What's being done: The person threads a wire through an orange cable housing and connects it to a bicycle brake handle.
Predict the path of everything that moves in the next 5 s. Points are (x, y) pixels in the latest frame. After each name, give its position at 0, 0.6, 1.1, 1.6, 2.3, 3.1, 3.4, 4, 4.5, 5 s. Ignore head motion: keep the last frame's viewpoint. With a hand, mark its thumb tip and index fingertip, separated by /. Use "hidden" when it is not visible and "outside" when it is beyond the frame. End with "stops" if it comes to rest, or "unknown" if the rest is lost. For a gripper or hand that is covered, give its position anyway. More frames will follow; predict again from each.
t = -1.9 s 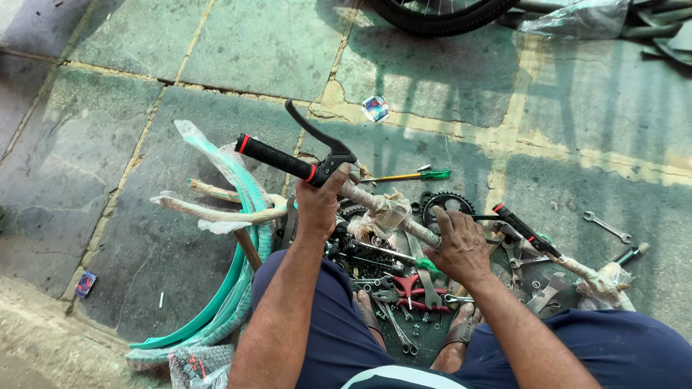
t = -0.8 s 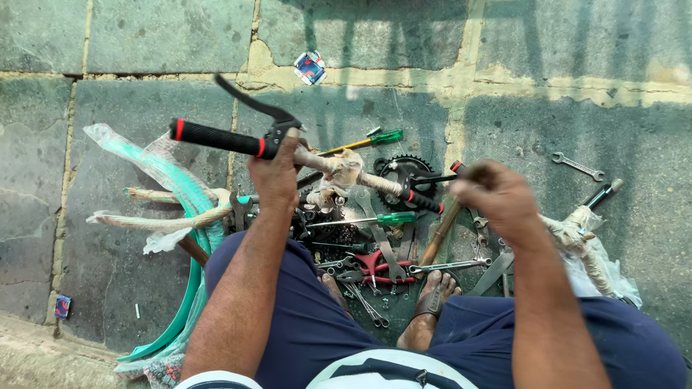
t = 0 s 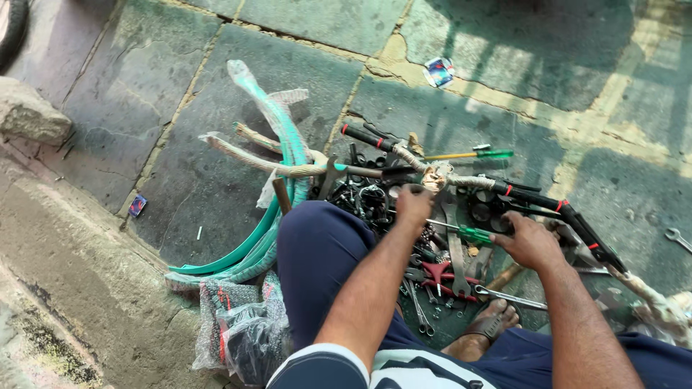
long orange cable housing: hidden hidden outside (639, 385) outside (512, 203) (502, 217) (490, 234) (487, 210) (502, 233)
left hand: (432, 189)/(426, 186) (272, 248)/(257, 246) (326, 276)/(322, 258) (340, 195)/(330, 186) (392, 137)/(383, 125) (468, 192)/(479, 186) (453, 191)/(473, 190) (481, 211)/(479, 180) (429, 158)/(438, 150) (472, 205)/(474, 195)
right hand: (494, 239)/(508, 216) (465, 236)/(467, 210) outside (616, 370)/(619, 355) (653, 291)/(673, 293) (599, 176)/(562, 171) (529, 203)/(571, 164) (519, 209)/(510, 198) (548, 184)/(543, 174) (549, 196)/(544, 186)

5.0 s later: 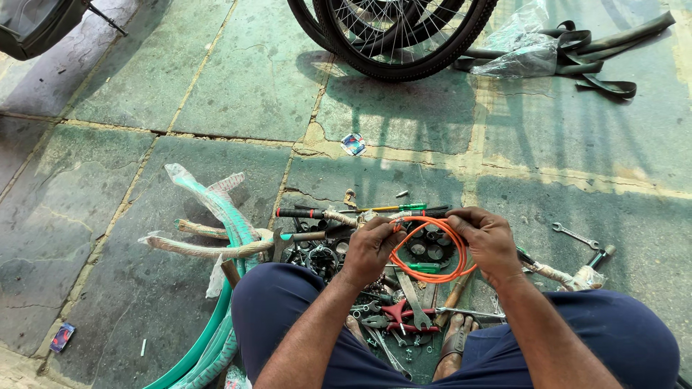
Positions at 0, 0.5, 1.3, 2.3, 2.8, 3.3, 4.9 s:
long orange cable housing: (430, 249) (424, 214) (411, 217) (406, 237) (402, 245) (485, 146) hidden
short orange brake cable: hidden hidden hidden hidden hidden (444, 285) (382, 71)
left hand: (404, 236)/(404, 229) (349, 208)/(354, 208) (343, 204)/(346, 204) (391, 231)/(388, 227) (385, 233)/(379, 235) (407, 227)/(399, 230) (278, 21)/(308, 46)
right hand: (452, 218)/(447, 213) (540, 209)/(550, 203) (572, 217)/(582, 203) (412, 240)/(410, 227) (436, 229)/(429, 218) (584, 185)/(595, 180) unknown

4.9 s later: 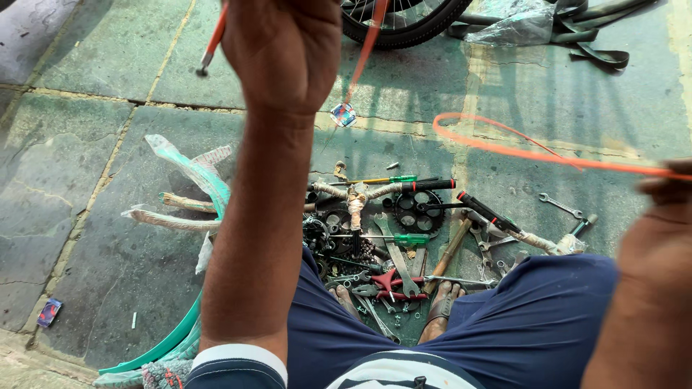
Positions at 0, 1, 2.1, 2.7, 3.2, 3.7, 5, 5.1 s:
bicycle handlebar with black grips and brake levers: (357, 194) (357, 194) (357, 194) (357, 194) (357, 194) (356, 192) (374, 163) (367, 173)
long orange cable housing: hidden (413, 171) (404, 171) (419, 164) (435, 153) (441, 196) stops
short orange brake cable: (373, 27) (448, 122) stops
thin steel brake wire: hidden (410, 230) (472, 200) (452, 219) (531, 146) (613, 164) (548, 171) (554, 177)
left hand: outside (408, 237)/(410, 233) (390, 241)/(397, 237) (394, 239)/(402, 236) (372, 213)/(376, 219) (361, 190)/(355, 191) (371, 158)/(362, 144) (382, 174)/(375, 156)

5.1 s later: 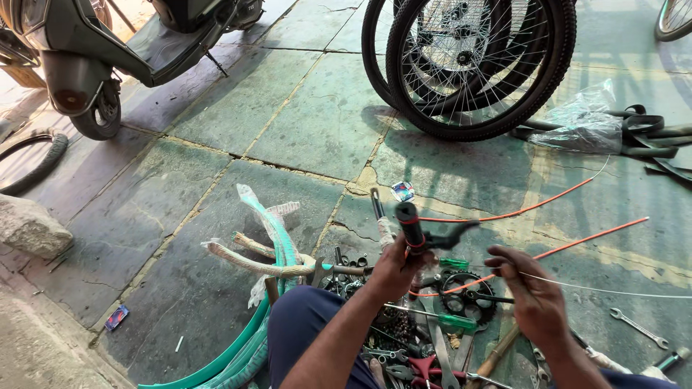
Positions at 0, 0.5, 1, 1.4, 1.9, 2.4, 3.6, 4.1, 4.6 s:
bicycle handlebar with black grips and brake levers: (415, 254) (422, 285) (418, 272) (416, 279) (407, 279) stops
thin steel brake wire: (600, 291) (535, 268) (550, 268) (507, 246) (524, 278) (547, 347) (544, 361) (543, 363) (543, 371)
left hand: (428, 257)/(423, 240) (428, 276)/(376, 223) (397, 259)/(382, 246) (412, 274)/(396, 258) (392, 263)/(379, 253) (405, 269)/(394, 264) stops
right hand: (503, 267)/(494, 250) (435, 269)/(431, 253) (461, 255)/(451, 244) (458, 252)/(442, 241) (459, 269)/(461, 257) (443, 315)/(443, 304) (435, 313)/(435, 308) stops

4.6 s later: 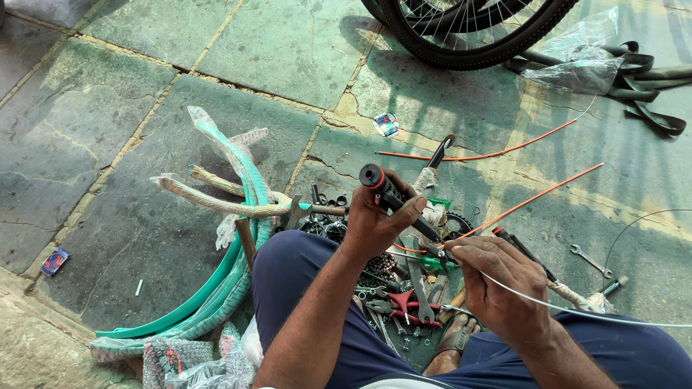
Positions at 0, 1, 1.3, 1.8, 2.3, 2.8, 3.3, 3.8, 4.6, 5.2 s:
bicycle handlebar with black grips and brake levers: (426, 218) (429, 197) (430, 196) (426, 197) (427, 198) (430, 198) (432, 204) (438, 212) (438, 214) (430, 210)
thin steel brake wire: (578, 313) (491, 145) (472, 203) (488, 247) (481, 250) (427, 231) (430, 260) (458, 232) (456, 237) (450, 229)
left hand: (421, 203)/(408, 194) (421, 166)/(406, 157) (421, 159)/(407, 150) (422, 154)/(406, 146) (423, 152)/(407, 144) (431, 154)/(414, 147) (429, 159)/(412, 152) (446, 173)/(427, 164) (443, 176)/(424, 167) (437, 171)/(416, 160)
right hand: (455, 256)/(457, 250) (427, 225)/(424, 223) (423, 234)/(421, 227) (425, 217)/(421, 217) (419, 223)/(418, 233) (414, 237)/(417, 246) (412, 283)/(426, 279) (454, 214)/(452, 201) (466, 217)/(462, 210) (451, 239)/(452, 216)

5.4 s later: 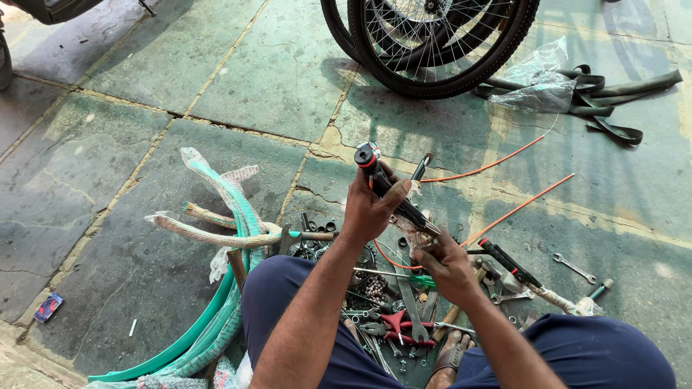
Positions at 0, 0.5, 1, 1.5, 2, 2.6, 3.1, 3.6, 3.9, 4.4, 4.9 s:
bicycle handlebar with black grips and brake levers: (414, 224) (404, 233) (366, 266) (372, 311) (374, 304) (371, 315) stops
long orange cable housing: (476, 237) (476, 237) (429, 247) (451, 269) (465, 280) (477, 285) (471, 300) (465, 275) (467, 302) stops
thin steel brake wire: (431, 246) (417, 259) (403, 255) (386, 250) (449, 260) (422, 247) (312, 270) (417, 226) (418, 219) (391, 242) (381, 214)
left hand: (407, 184)/(390, 178) (380, 200)/(370, 177) (329, 260)/(326, 251) (334, 369)/(332, 344) outside/(314, 375) (355, 314)/(349, 270) (281, 214)/(280, 212) (418, 244)/(414, 206) (326, 220)/(324, 225) (357, 249)/(354, 244) (347, 212)/(348, 209)
right hand: (416, 250)/(418, 236) (414, 268)/(414, 266) (345, 322)/(348, 304) (370, 281)/(367, 287) (486, 247)/(476, 243) (479, 249)/(462, 239) (543, 231)/(537, 223) (436, 226)/(429, 219) (521, 219)/(521, 212) (451, 242)/(446, 235) (439, 240)/(440, 236)

